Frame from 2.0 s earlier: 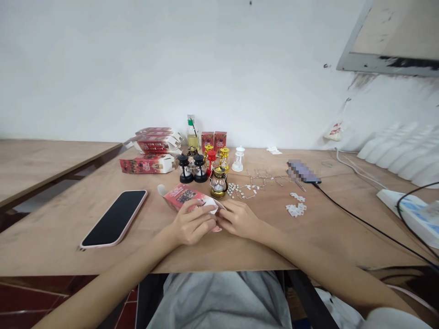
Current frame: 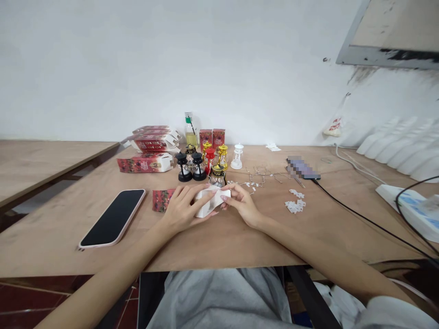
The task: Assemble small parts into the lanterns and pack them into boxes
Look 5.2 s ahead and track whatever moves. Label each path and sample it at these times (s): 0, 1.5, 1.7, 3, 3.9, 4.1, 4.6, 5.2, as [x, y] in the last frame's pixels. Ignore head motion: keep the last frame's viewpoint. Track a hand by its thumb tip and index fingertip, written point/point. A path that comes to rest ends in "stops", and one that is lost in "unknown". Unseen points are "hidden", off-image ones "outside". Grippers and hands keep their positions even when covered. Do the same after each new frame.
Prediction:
red printed cardboard box: [198, 198] [197, 203] [198, 203] [242, 182] [228, 194] [228, 194] [227, 201] [226, 198]
round antique gold lantern: [217, 176] [217, 176] [217, 176] [218, 179] [211, 182] [202, 172] [262, 156] [221, 162]
left hand: [213, 209]/[216, 193] [219, 218]/[217, 208] [219, 220]/[215, 211] [223, 186]/[220, 166] [214, 181]/[213, 169] [207, 168]/[198, 157] [252, 117]/[244, 119] [226, 148]/[215, 140]
right hand: [222, 198]/[222, 192] [219, 213]/[223, 203] [218, 215]/[218, 193] [242, 186]/[257, 169] [229, 201]/[231, 187] [229, 202]/[226, 186] [227, 205]/[221, 186] [227, 201]/[222, 183]

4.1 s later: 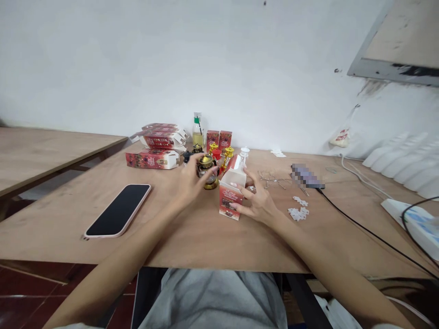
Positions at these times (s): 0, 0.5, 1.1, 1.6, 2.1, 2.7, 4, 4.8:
round antique gold lantern: [208, 172] [270, 161] [228, 164] [236, 168] [235, 175] [231, 180] hidden hidden
left hand: [213, 168]/[205, 157] [265, 122]/[256, 123] [234, 150]/[223, 142] [248, 169]/[236, 153] [248, 182]/[243, 166] [239, 183]/[238, 182] [235, 187]/[241, 176] [233, 172]/[242, 154]
right hand: [232, 204]/[231, 188] [230, 207]/[226, 188] [231, 203]/[227, 184] [232, 202]/[229, 183] [232, 202]/[228, 184] [233, 201]/[230, 181] [241, 196]/[241, 177] [241, 197]/[241, 184]

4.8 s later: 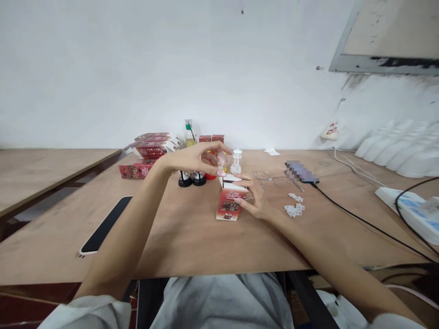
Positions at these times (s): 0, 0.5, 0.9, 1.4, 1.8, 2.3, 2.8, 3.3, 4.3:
red printed cardboard box: [230, 201] [229, 198] [227, 200] [224, 200] [223, 200] [224, 200] [226, 199] [216, 201] [233, 188]
left hand: [223, 174]/[232, 156] [237, 182]/[239, 177] [237, 189]/[239, 186] [233, 189]/[233, 187] [234, 190]/[233, 188] [234, 183]/[236, 186] [240, 187]/[236, 187] [238, 183]/[238, 178] [229, 193]/[236, 172]
right hand: [236, 198]/[234, 185] [232, 201]/[240, 174] [229, 204]/[235, 178] [227, 206]/[231, 182] [228, 206]/[230, 182] [228, 206]/[231, 182] [229, 207]/[232, 180] [231, 206]/[234, 180] [231, 203]/[244, 176]

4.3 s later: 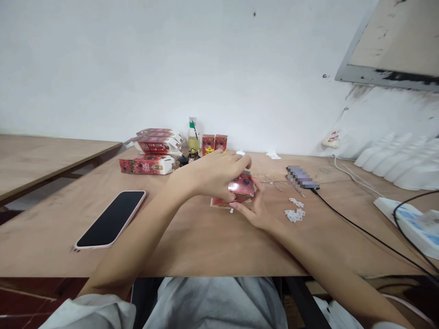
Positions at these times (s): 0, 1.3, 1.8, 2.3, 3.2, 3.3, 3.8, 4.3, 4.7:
red printed cardboard box: [237, 189] [231, 146] stops
small black lantern: [202, 180] [202, 180] [195, 173] [197, 166] [219, 176] [215, 181] [220, 193] [217, 189] [217, 190]
left hand: [233, 194]/[241, 174] [188, 171]/[191, 160] unknown
right hand: [233, 204]/[248, 178] [228, 141]/[231, 134] [189, 162]/[193, 159] [209, 157]/[212, 158] [225, 191]/[227, 190] [223, 195]/[226, 193] [228, 195]/[227, 195] stops

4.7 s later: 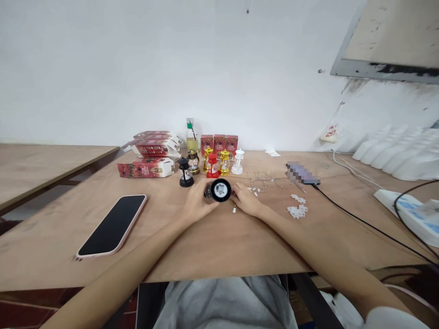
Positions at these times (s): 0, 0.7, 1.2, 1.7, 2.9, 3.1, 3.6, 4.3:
silver button battery: hidden hidden hidden [232, 188] [234, 186] [234, 186] [238, 180] [235, 182]
right hand: [228, 196]/[230, 196] [225, 196]/[226, 193] [231, 186]/[231, 188] [231, 188]/[232, 189] [232, 190]/[235, 191] [232, 190]/[235, 192] [235, 179]/[240, 183] [234, 181]/[237, 182]

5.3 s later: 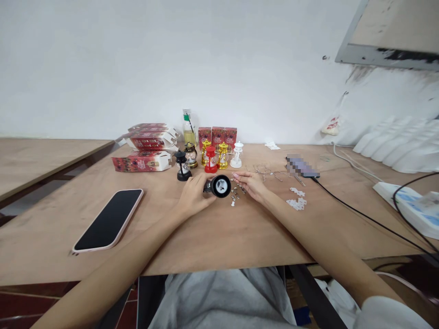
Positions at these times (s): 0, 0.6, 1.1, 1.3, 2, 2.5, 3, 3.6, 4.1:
silver button battery: [233, 175] [233, 175] [234, 167] [223, 179] [221, 183] hidden hidden hidden hidden
right hand: [232, 177]/[234, 174] [234, 175]/[236, 174] [233, 172]/[237, 168] [228, 179]/[230, 179] [225, 183]/[225, 183] [236, 187]/[241, 185] [233, 189]/[235, 190] [234, 182]/[236, 185] [233, 180]/[238, 178]

